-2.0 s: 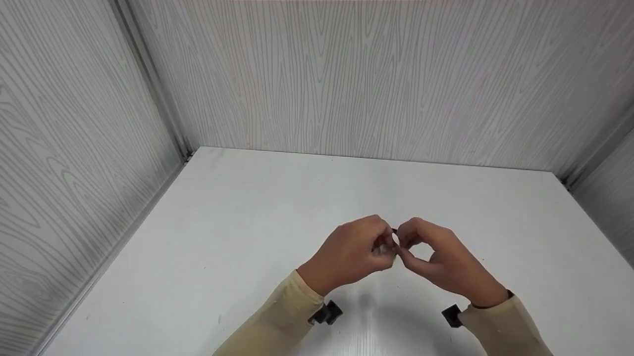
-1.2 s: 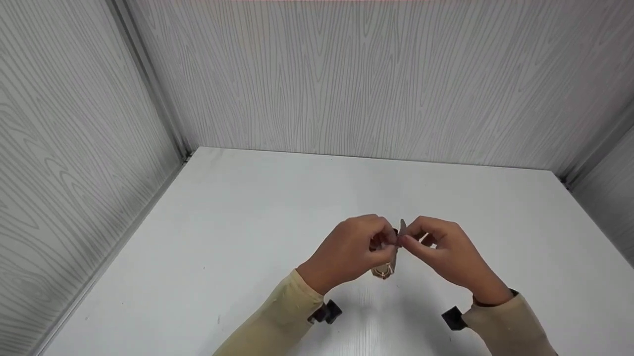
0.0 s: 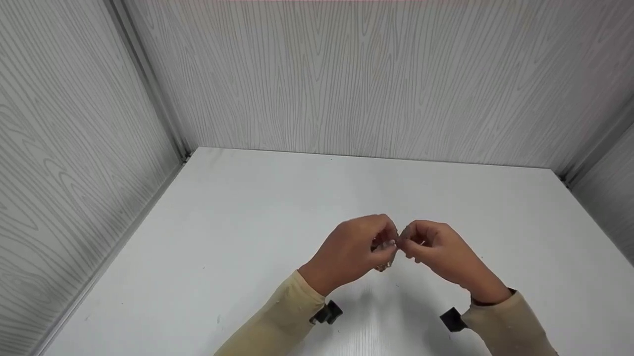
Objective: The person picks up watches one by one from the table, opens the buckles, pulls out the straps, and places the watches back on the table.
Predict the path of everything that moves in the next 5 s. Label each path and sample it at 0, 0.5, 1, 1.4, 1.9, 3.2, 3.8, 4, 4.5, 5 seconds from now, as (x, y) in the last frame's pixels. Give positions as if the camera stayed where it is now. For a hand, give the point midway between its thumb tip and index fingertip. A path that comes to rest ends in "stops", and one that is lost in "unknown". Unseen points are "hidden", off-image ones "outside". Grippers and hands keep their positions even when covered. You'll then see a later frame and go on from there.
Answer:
left hand: (387, 239) (385, 240) (383, 243) (383, 244) (384, 245) (394, 242) (396, 240) (399, 240) (396, 233) (397, 229)

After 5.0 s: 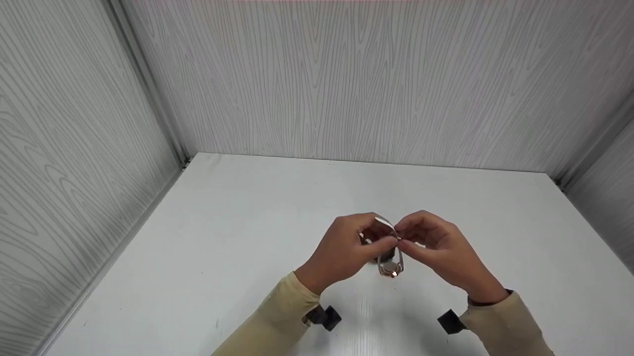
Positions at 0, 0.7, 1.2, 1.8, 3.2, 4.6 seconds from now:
white strap rose gold watch: (390, 261) (391, 260) (394, 261) (392, 261) (386, 249) (384, 248)
left hand: (393, 232) (393, 230) (390, 227) (391, 230) (377, 215) (373, 218)
right hand: (392, 234) (390, 238) (392, 240) (393, 237) (400, 221) (398, 222)

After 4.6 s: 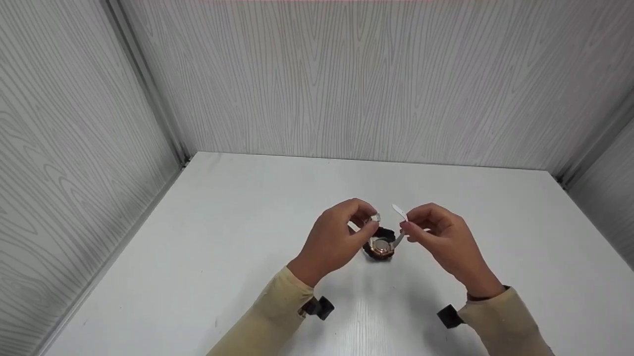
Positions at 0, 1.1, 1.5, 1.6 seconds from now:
white strap rose gold watch: (382, 245) (340, 254) (336, 248) (337, 247)
left hand: (372, 215) (326, 223) (321, 222) (320, 221)
right hand: (397, 220) (351, 226) (346, 219) (345, 219)

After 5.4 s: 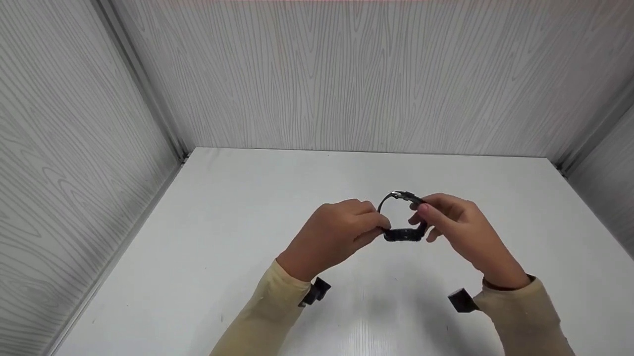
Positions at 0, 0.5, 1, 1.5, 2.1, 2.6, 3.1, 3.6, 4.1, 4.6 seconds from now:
black sports watch: (402, 218) (398, 220) (389, 227) (391, 229) (391, 233) (395, 235) (395, 238) (397, 241) (392, 235) (395, 240)
left hand: (379, 223) (372, 205) (379, 216) (383, 220) (385, 221) (387, 223) (384, 224) (384, 231) (378, 221) (385, 228)
right hand: (411, 206) (408, 209) (394, 218) (389, 221) (389, 223) (389, 227) (390, 227) (386, 230) (392, 224) (388, 225)

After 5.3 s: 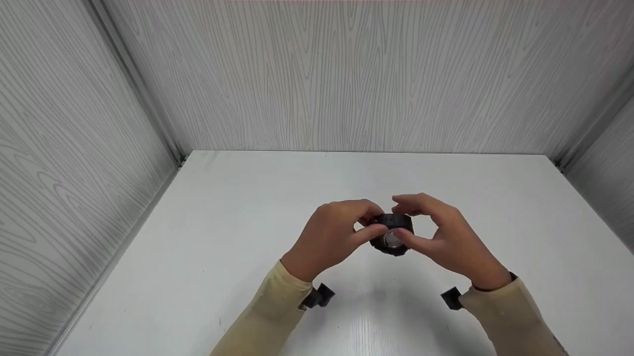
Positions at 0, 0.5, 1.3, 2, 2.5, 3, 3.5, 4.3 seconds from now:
right hand: (389, 216) (383, 229) (386, 228) (385, 227) (383, 228) (388, 225) (387, 225) (383, 228)

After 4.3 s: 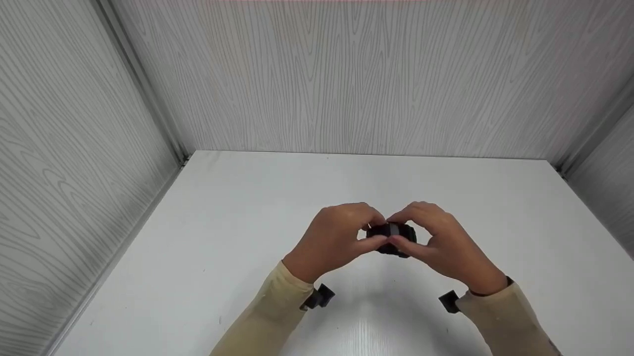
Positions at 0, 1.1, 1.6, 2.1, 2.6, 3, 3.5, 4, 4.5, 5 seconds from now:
black sports watch: (392, 239) (392, 245) (391, 252) (390, 245) (397, 227) (390, 237) (392, 234) (393, 239) (392, 237) (388, 234)
right hand: (384, 229) (388, 238) (387, 241) (390, 235) (404, 214) (391, 229) (393, 222) (392, 230) (396, 224) (400, 219)

